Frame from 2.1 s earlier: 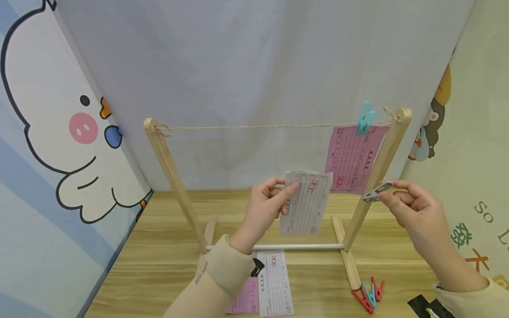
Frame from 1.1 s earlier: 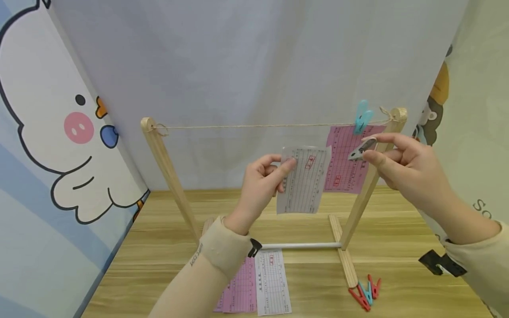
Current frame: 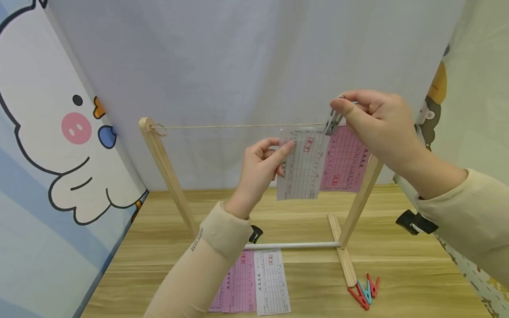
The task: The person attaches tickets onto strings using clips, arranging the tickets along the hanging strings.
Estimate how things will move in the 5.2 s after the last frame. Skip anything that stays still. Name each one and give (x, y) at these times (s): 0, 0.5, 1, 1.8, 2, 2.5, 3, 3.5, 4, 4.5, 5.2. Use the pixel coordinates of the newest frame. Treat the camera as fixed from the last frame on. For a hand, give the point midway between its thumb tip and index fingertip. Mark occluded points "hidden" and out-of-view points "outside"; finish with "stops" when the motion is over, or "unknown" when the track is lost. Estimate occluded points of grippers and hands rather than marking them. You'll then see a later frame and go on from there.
silver metal clip: (334, 119) (314, 112) (309, 116) (304, 125) stops
left hand: (287, 147) (289, 145) (286, 144) (286, 145) (286, 146) (284, 146) (278, 150) (276, 162) (271, 175) (270, 199) (266, 226)
right hand: (324, 109) (302, 99) (294, 104) (288, 117) (288, 117) (291, 112) (321, 117) (352, 160) (357, 189) (364, 213) (378, 235)

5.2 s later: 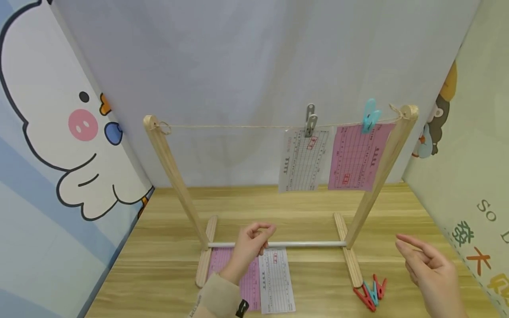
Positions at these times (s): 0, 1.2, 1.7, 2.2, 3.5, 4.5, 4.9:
white paper ticket: (277, 280) (277, 280) (277, 280) (280, 279) (284, 288) stops
left hand: (272, 224) (268, 248) (273, 258) (278, 266) (288, 284) (271, 253) (271, 254)
right hand: (386, 234) (390, 272) unknown

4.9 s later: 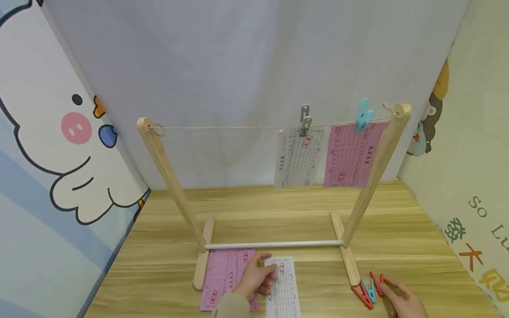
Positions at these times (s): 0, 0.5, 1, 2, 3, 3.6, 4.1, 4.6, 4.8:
white paper ticket: (282, 289) (282, 290) (283, 290) (283, 288) (285, 283) (281, 274) (274, 252) (266, 237) (264, 230)
red plastic clip: (378, 284) (378, 284) (378, 277) (381, 275) (381, 265) (374, 251) (361, 245) (352, 236) (350, 232)
left hand: (269, 254) (269, 258) (269, 260) (268, 262) (270, 253) (270, 244) (266, 235) (255, 220) (253, 215)
right hand: (369, 273) (369, 272) (365, 266) (364, 267) (370, 253) (363, 239) (353, 235) (344, 228) (342, 223)

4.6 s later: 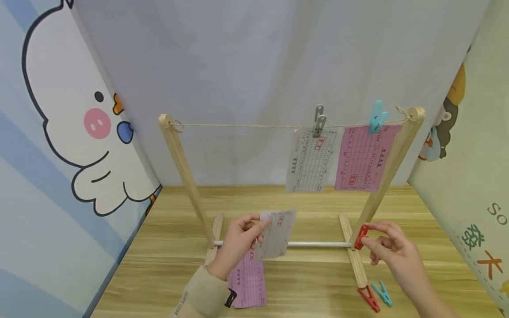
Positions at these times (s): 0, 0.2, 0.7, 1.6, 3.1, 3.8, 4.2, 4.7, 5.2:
white paper ticket: (275, 234) (274, 227) (276, 219) (277, 198) (273, 164) stops
red plastic clip: (361, 237) (359, 232) (358, 217) (341, 187) (306, 132) (280, 111) (272, 116) (272, 123) (272, 125)
left hand: (265, 218) (263, 212) (264, 202) (263, 182) (258, 146) (255, 141) stops
right hand: (354, 229) (352, 224) (351, 210) (335, 182) (300, 127) (275, 103) (267, 107) (267, 115) (265, 116)

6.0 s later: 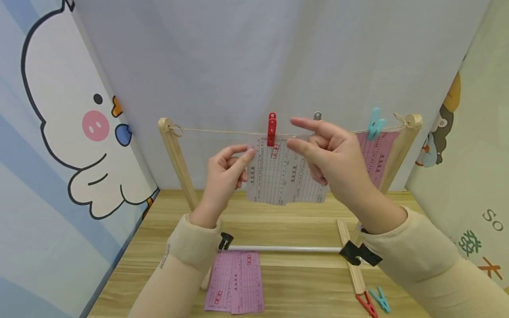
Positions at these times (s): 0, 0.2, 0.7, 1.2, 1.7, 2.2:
left hand: (251, 151) (250, 160) (244, 179) (243, 201) (240, 220) (234, 234)
right hand: (284, 134) (295, 148) (315, 177) (328, 200) (349, 214) (366, 234)

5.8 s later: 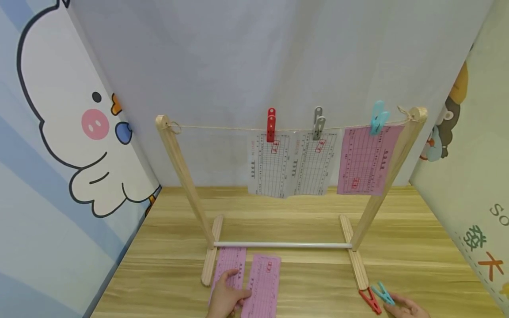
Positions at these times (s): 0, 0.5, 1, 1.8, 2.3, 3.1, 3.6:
light blue plastic clip: hidden hidden (388, 292) (386, 286) (386, 285) (387, 283) (384, 277)
left hand: (242, 274) (242, 273) (243, 267) (254, 251) (256, 254) (258, 260) (255, 249)

